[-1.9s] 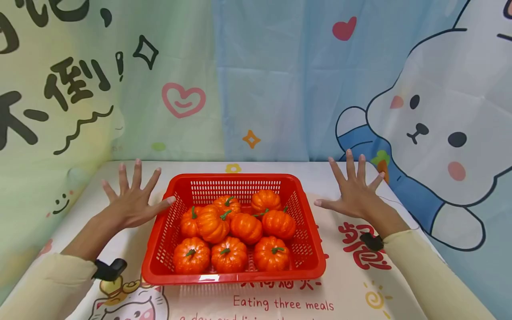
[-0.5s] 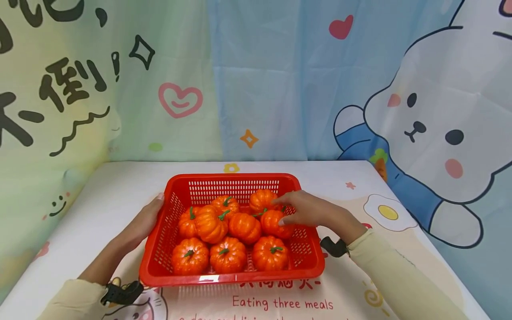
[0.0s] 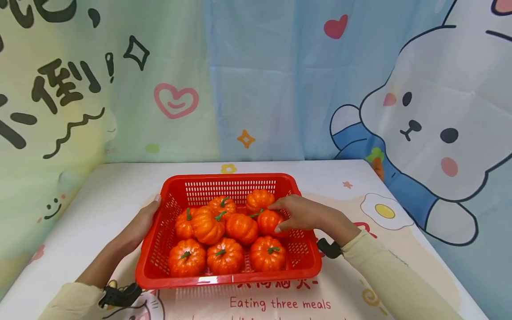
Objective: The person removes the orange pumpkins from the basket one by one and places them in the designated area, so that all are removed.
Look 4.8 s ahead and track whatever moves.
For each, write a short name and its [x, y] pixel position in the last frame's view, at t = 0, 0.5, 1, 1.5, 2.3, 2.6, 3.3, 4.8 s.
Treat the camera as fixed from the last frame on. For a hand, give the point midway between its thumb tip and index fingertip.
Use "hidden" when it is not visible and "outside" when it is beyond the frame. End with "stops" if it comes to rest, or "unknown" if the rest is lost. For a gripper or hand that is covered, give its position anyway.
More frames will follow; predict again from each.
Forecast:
small orange pumpkin: [272, 223] [271, 220] [271, 214] [280, 200] [314, 183] [319, 187] [316, 194] [315, 205]
right hand: [277, 218] [275, 216] [277, 208] [287, 198] [323, 182] [326, 186] [320, 192] [317, 186]

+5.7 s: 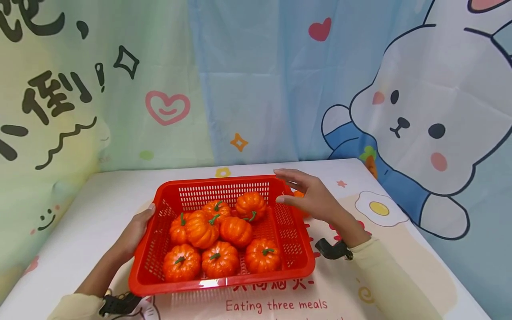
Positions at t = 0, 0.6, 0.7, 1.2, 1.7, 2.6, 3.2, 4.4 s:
small orange pumpkin: [202, 229] [202, 229] [202, 229] [202, 229] [203, 230] [205, 226] [213, 215] [258, 184]
right hand: [283, 184] [253, 184] [245, 186] [212, 208] [207, 226] [209, 223] [219, 211] [266, 180]

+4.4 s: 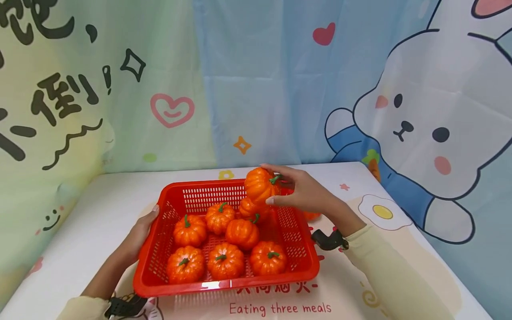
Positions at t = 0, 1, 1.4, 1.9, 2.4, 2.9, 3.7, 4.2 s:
small orange pumpkin: [262, 186] [326, 177] [328, 186] [337, 194] [339, 205] stops
right hand: [270, 182] [332, 172] [336, 181] [340, 189] [342, 198] [343, 199] [344, 196] [326, 181]

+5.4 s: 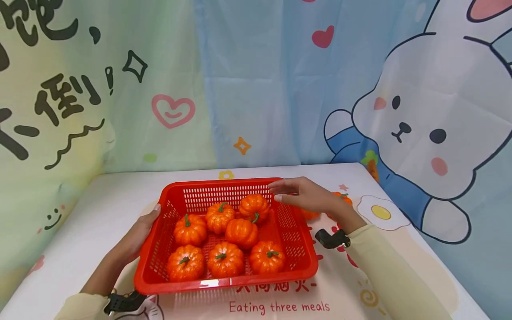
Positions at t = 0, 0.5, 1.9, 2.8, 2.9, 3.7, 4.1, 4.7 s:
small orange pumpkin: [241, 233] [241, 233] [239, 234] [241, 233] [241, 233] [237, 221] [236, 212] [248, 197]
right hand: [278, 193] [258, 204] [243, 222] [245, 226] [244, 226] [240, 213] [241, 203] [255, 191]

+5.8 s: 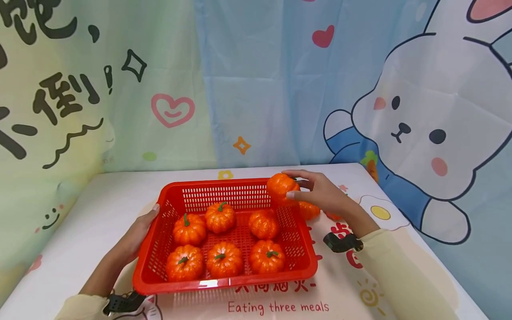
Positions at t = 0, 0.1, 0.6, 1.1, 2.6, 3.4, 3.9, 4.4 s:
small orange pumpkin: [282, 189] [288, 189] [327, 184] [351, 183] [365, 204] [365, 204] [369, 205] [370, 205]
right hand: [290, 184] [296, 184] [334, 179] [357, 176] [369, 191] [367, 194] [372, 194] [375, 195]

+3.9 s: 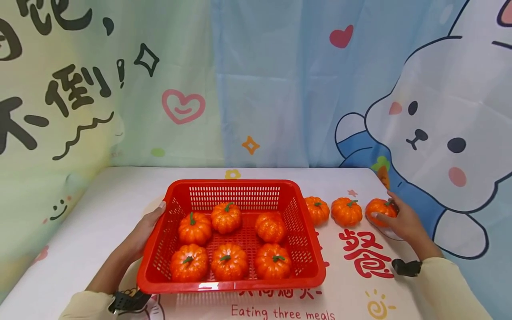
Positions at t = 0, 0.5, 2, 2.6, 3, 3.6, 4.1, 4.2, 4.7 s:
right hand: [383, 201] [386, 203] [306, 184] [276, 201] [260, 208] [258, 215] [261, 219] [262, 220] [267, 223]

